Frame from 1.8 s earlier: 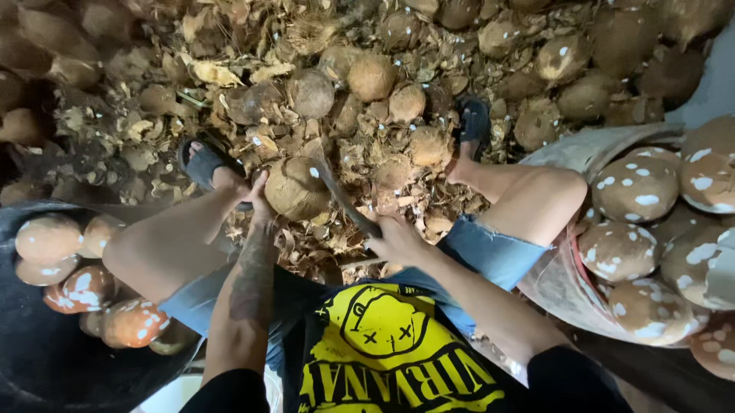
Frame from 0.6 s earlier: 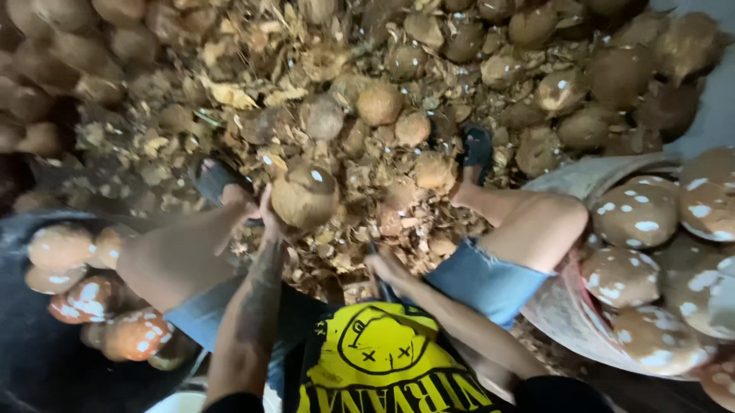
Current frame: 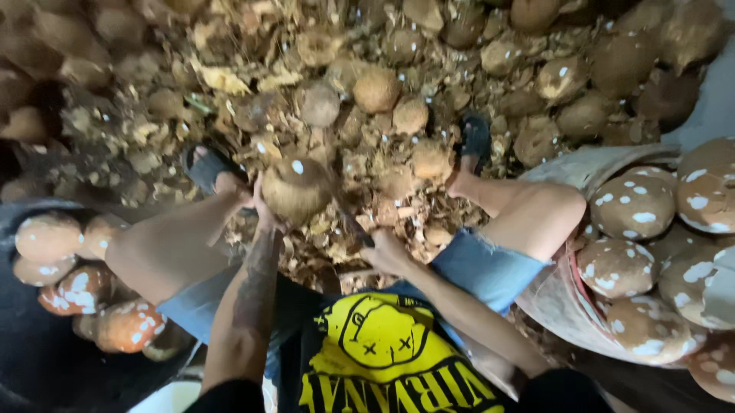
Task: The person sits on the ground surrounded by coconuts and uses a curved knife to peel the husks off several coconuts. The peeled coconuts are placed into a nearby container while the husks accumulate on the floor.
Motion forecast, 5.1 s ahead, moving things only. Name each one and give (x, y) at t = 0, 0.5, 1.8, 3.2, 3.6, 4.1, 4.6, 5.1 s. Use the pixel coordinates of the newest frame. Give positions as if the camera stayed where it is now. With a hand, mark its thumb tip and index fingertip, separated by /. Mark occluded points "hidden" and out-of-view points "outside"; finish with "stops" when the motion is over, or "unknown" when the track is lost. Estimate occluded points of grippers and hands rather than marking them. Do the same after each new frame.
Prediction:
curved knife with black handle: (348, 215) (444, 287) (420, 273) (344, 211) (338, 208) (440, 307) (453, 178) (361, 199)
left hand: (260, 162)/(283, 166) (269, 175)/(298, 171) (259, 176)/(282, 172) (267, 173)/(285, 164) (270, 167)/(291, 160) (275, 173)/(297, 174) (264, 173)/(286, 170) (261, 182)/(286, 179)
right hand: (359, 253)/(364, 254) (367, 253)/(366, 243) (370, 258)/(375, 262) (352, 255)/(367, 267) (352, 272)/(355, 270) (398, 284)/(402, 283) (361, 248)/(363, 257) (361, 248)/(366, 256)

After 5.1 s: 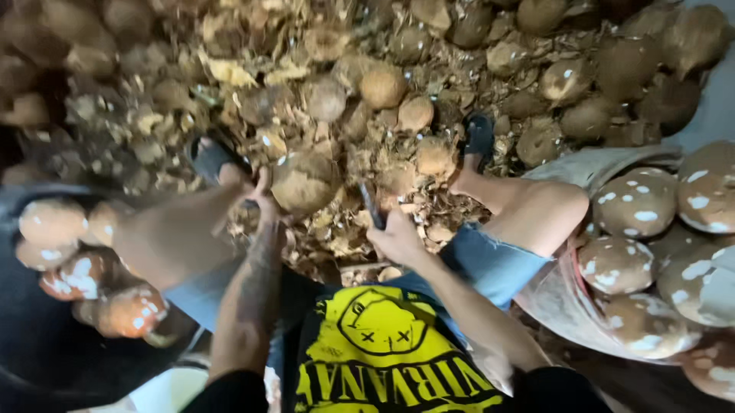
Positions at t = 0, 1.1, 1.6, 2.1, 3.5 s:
brown coconut: (305, 182) (310, 200) (303, 178) (308, 191) (306, 189)
curved knife with black handle: (369, 197) (377, 237) (516, 295) (397, 191) (356, 207)
left hand: (270, 178)/(294, 176) (272, 178)/(299, 176) (270, 166)/(298, 165) (290, 209)/(290, 163) (286, 174)/(307, 170)
right hand: (367, 245)/(372, 254) (370, 259)/(369, 254) (453, 266)/(415, 281) (406, 218)/(393, 212) (364, 251)/(375, 269)

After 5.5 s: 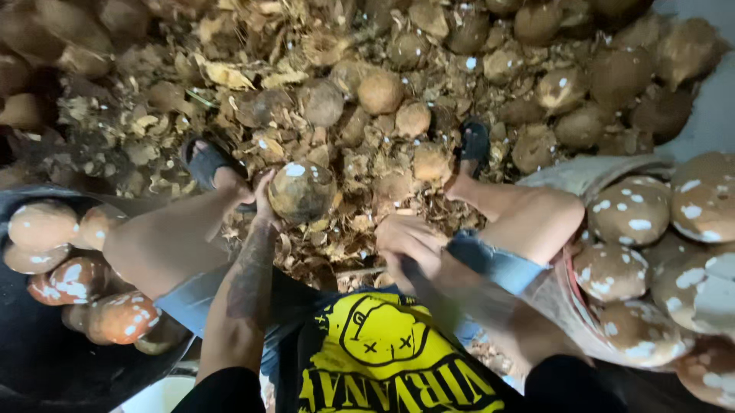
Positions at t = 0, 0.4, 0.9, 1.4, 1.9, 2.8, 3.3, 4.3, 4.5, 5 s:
brown coconut: (302, 192) (308, 190) (298, 178) (306, 182) (306, 190) (319, 192) (307, 181) (316, 193) (315, 190) (305, 186)
curved knife with black handle: (442, 301) (367, 203) (426, 279) (348, 203) (353, 201) (354, 231) (366, 206) (378, 216) (355, 217) (334, 218)
left hand: (271, 165)/(294, 170) (277, 163)/(299, 157) (276, 174)/(285, 162) (274, 166)/(298, 162) (290, 169)/(307, 174) (318, 191)/(320, 166) (271, 170)/(299, 172) (296, 173)/(312, 180) (294, 164)/(315, 172) (288, 167)/(299, 158)
right hand: (378, 256)/(380, 253) (361, 264)/(365, 270) (369, 239)/(368, 249) (353, 253)/(357, 253) (377, 243)/(378, 243) (355, 282)/(357, 273) (371, 296)/(378, 299) (384, 262)/(394, 275) (379, 265)/(383, 261) (352, 281)/(355, 282)

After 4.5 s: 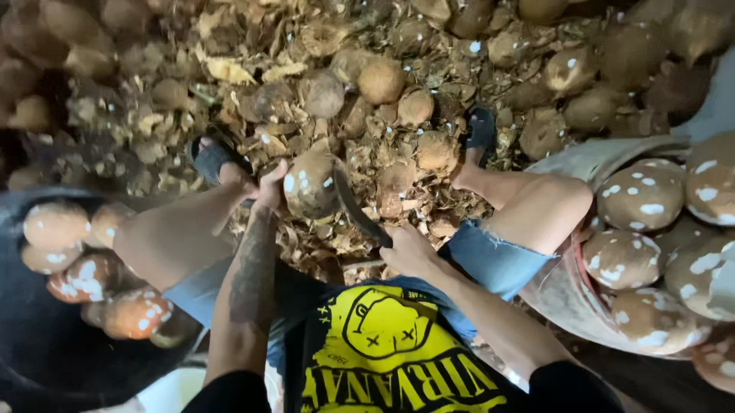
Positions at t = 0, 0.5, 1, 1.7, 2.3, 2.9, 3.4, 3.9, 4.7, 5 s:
brown coconut: (314, 185) (303, 182) (298, 183) (293, 171) (291, 175) (298, 169) (308, 174) (299, 169) (314, 184) (307, 178)
curved knife with black handle: (355, 211) (332, 212) (426, 184) (435, 168) (370, 161) (371, 170) (351, 194) (408, 148) (391, 175) (347, 191)
left hand: (291, 160)/(313, 167) (285, 163)/(297, 154) (260, 160)/(292, 161) (264, 154)/(288, 152) (261, 162)/(284, 161) (267, 154)/(289, 157) (278, 160)/(305, 162) (265, 164)/(289, 161) (288, 164)/(296, 162) (291, 166)/(280, 168)
right hand: (379, 259)/(384, 255) (351, 275)/(354, 276) (395, 277)/(411, 270) (383, 244)/(379, 200) (366, 241)/(370, 246) (374, 230)/(379, 248) (364, 252)/(371, 252) (364, 230)/(364, 243) (383, 237)/(384, 244) (372, 244)/(376, 253)

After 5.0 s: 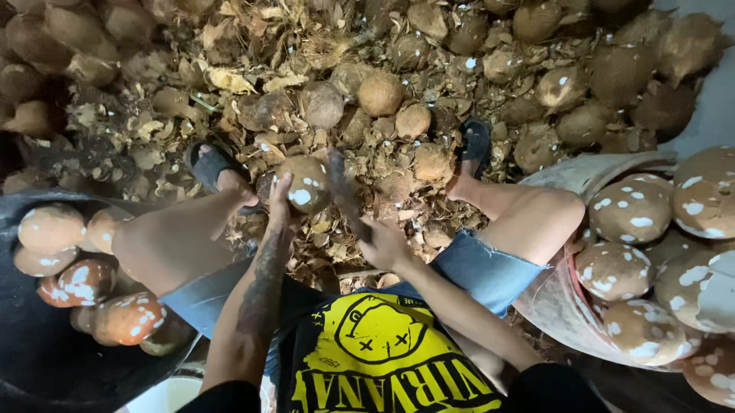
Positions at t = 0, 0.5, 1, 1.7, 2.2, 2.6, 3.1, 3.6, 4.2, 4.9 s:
curved knife with black handle: (345, 197) (495, 292) (340, 203) (346, 200) (356, 180) (341, 199) (358, 196) (361, 216) (358, 211) (375, 187)
left hand: (289, 173)/(278, 174) (273, 168)/(296, 172) (264, 162)/(290, 154) (272, 167)/(299, 170) (269, 173)/(298, 169) (270, 167)/(299, 166) (270, 172)/(295, 164) (260, 169)/(287, 161) (280, 171)/(295, 167) (264, 172)/(292, 165)
right hand: (369, 250)/(373, 259) (371, 237)/(372, 243) (348, 257)/(360, 263) (356, 249)/(363, 254) (339, 242)/(342, 247) (357, 245)/(357, 236) (351, 259)/(357, 258) (370, 260)/(379, 275) (367, 266)/(372, 266) (361, 252)/(363, 252)

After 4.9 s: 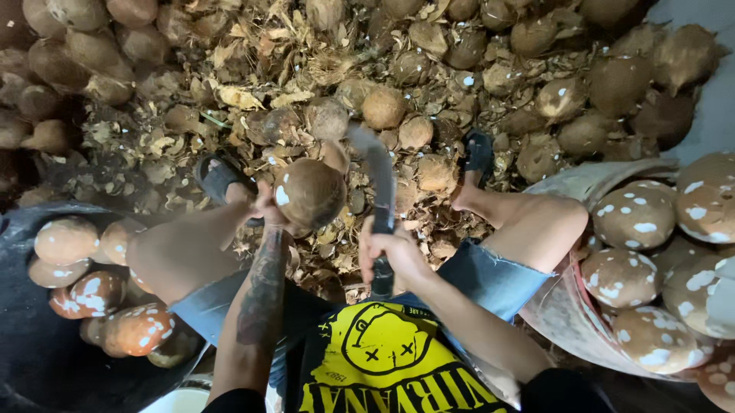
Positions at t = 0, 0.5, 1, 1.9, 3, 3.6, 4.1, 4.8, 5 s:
brown coconut: (310, 193) (305, 200) (315, 201) (310, 208) (305, 192) (307, 185) (306, 196) (303, 197) (306, 204)
curved knife with black handle: (382, 195) (370, 222) (397, 254) (393, 225) (510, 305) (353, 218) (549, 349) (466, 178) (498, 339)
left hand: (275, 181)/(302, 175) (271, 178)/(294, 175) (288, 181)/(311, 185) (284, 210)/(318, 229) (277, 185)/(296, 179) (272, 177)/(297, 169) (273, 187)/(297, 184) (272, 174)/(296, 172) (271, 190)/(297, 187)
right hand: (368, 258)/(370, 259) (364, 275)/(368, 278) (382, 263)/(387, 261) (386, 251)/(397, 269) (385, 271)/(386, 275) (355, 272)/(363, 277) (395, 266)/(395, 262) (397, 267)/(400, 272) (374, 272)/(374, 273)

